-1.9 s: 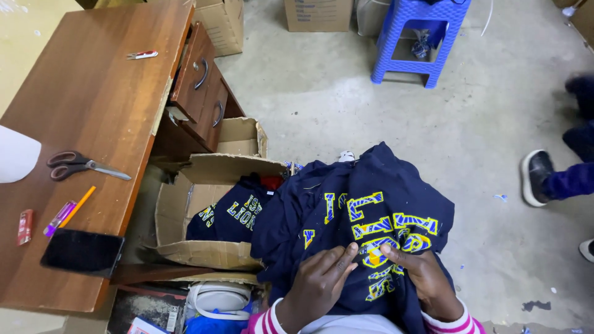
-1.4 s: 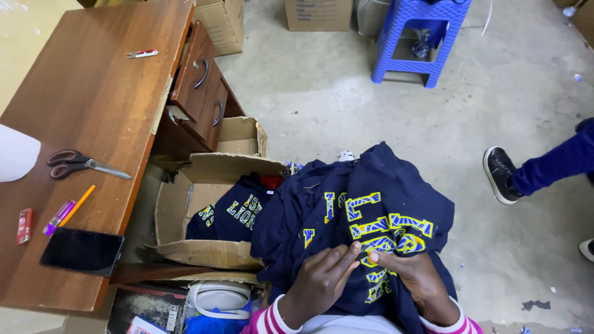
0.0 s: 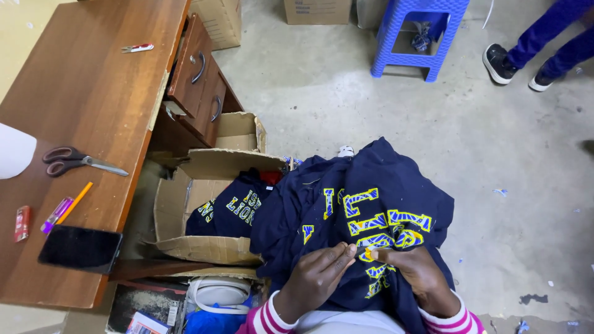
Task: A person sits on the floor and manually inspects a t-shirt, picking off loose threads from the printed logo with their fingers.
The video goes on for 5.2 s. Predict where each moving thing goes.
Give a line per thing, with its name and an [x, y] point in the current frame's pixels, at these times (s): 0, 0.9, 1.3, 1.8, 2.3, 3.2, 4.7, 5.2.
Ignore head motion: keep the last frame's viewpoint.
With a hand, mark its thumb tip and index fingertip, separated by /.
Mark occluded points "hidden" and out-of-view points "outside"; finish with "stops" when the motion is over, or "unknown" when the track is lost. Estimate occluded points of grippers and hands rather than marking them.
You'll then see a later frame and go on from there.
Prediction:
navy ISK LIONS t-shirt: [383, 225] [382, 223] [375, 224] [370, 225] [373, 221] [348, 217] [361, 218] [362, 218]
purple thread snips: [358, 250] [326, 253] [336, 252] [330, 248] [330, 250] [291, 227] [341, 245] [345, 244]
left hand: [351, 262]/[356, 248] [339, 260]/[339, 237] [348, 248]/[344, 243] [346, 245]/[345, 250] [347, 247]/[346, 249] [310, 227]/[312, 221] [340, 256]/[334, 237] [342, 257]/[338, 240]
right hand: [367, 252]/[366, 232] [376, 237]/[375, 214] [367, 240]/[366, 219] [350, 261]/[351, 243] [365, 254]/[359, 231] [369, 225]/[395, 193] [358, 237]/[356, 238] [362, 235]/[362, 245]

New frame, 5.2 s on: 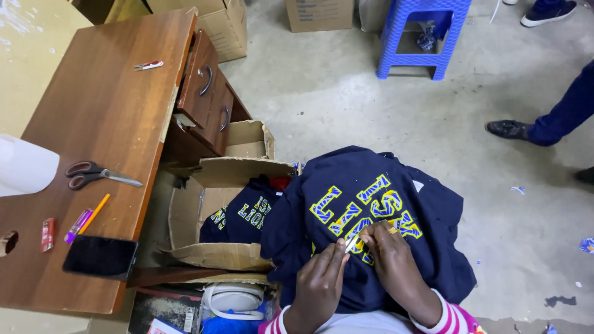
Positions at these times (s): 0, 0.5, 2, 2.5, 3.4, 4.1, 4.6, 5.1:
right hand: [367, 236]/[369, 246] [368, 237]/[367, 241] [372, 240]/[368, 244] [374, 240]/[369, 247] [372, 244]/[367, 246] [375, 245]/[369, 251] [373, 250]/[367, 252] [374, 250]/[368, 252]

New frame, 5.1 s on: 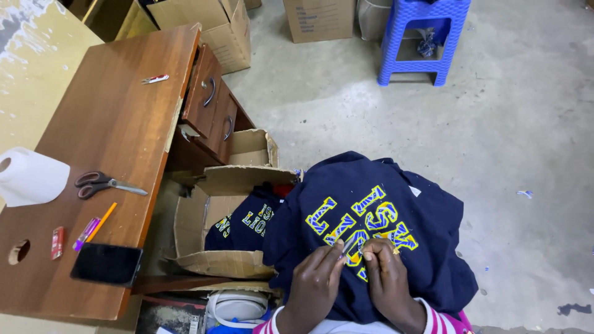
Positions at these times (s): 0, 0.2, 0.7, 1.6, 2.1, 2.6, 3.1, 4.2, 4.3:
purple thread snips: [348, 246] [350, 251] [349, 250] [349, 249] [349, 252] [348, 255] [348, 253] [328, 251] [326, 249]
left hand: [345, 260]/[344, 241] [344, 263]/[344, 246] [346, 263]/[346, 246] [343, 267]/[345, 246] [341, 259]/[340, 239] [345, 267]/[345, 250] [345, 266]/[344, 248] [332, 251]/[327, 237] [332, 250]/[326, 236]
right hand: [371, 254]/[365, 256] [373, 253]/[365, 255] [369, 255]/[363, 255] [365, 257]/[360, 258] [366, 258]/[361, 261] [365, 262]/[360, 263] [369, 258]/[362, 258] [347, 252]/[359, 243] [351, 245]/[356, 243]

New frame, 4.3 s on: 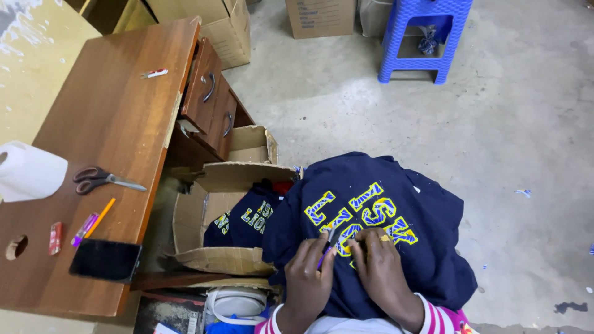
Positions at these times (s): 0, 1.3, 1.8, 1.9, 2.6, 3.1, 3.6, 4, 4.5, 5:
purple thread snips: [328, 248] [350, 242] [348, 243] [345, 243] [344, 254] [353, 250] stops
left hand: [333, 249]/[327, 235] [340, 259]/[346, 239] [346, 256]/[344, 237] [344, 255]/[340, 236] [342, 265]/[339, 246] [351, 265]/[349, 247] stops
right hand: [352, 243]/[357, 242] [366, 244]/[365, 251] [367, 243]/[365, 251] [369, 243]/[366, 249] [366, 245]/[365, 246] [366, 248]/[365, 248] [369, 248]/[365, 250] [368, 250]/[365, 250] [373, 249]/[369, 249] [374, 249]/[370, 250]

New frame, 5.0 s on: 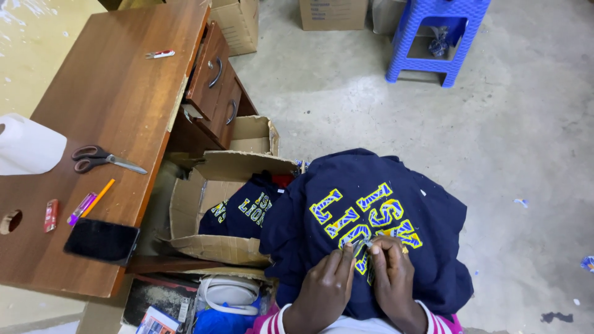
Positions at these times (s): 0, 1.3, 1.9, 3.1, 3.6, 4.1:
navy ISK LIONS t-shirt: [367, 221] [369, 220] [372, 220] [385, 227] [401, 238] [403, 238]
purple thread snips: [357, 248] [359, 233] [364, 230] [334, 242] [330, 227] [361, 250]
left hand: [356, 262]/[352, 243] [341, 239]/[356, 225] [347, 235]/[360, 224] [338, 246]/[353, 234] [333, 234]/[332, 208] [360, 259]/[362, 237]
right hand: [377, 249]/[373, 248] [388, 239]/[377, 236] [386, 246]/[377, 240] [394, 254]/[381, 239] [408, 265]/[391, 241] [403, 262]/[387, 247]

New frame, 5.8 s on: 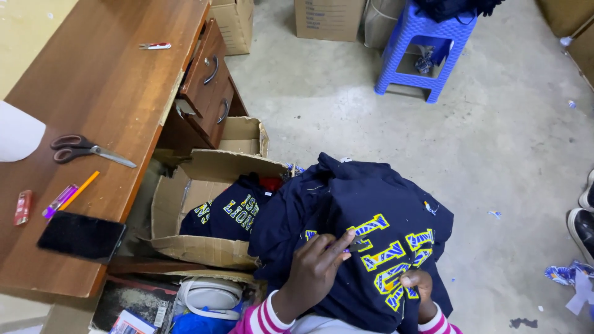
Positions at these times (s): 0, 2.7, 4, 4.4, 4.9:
navy ISK LIONS t-shirt: [394, 247] hidden [355, 238] [353, 235] [351, 221]
purple thread snips: [355, 246] [341, 235] [309, 221] [316, 197] [324, 169]
left hand: [346, 252]/[352, 233] [335, 242]/[335, 223] [293, 226]/[302, 222] [344, 279]/[362, 282] [335, 177]/[336, 164]

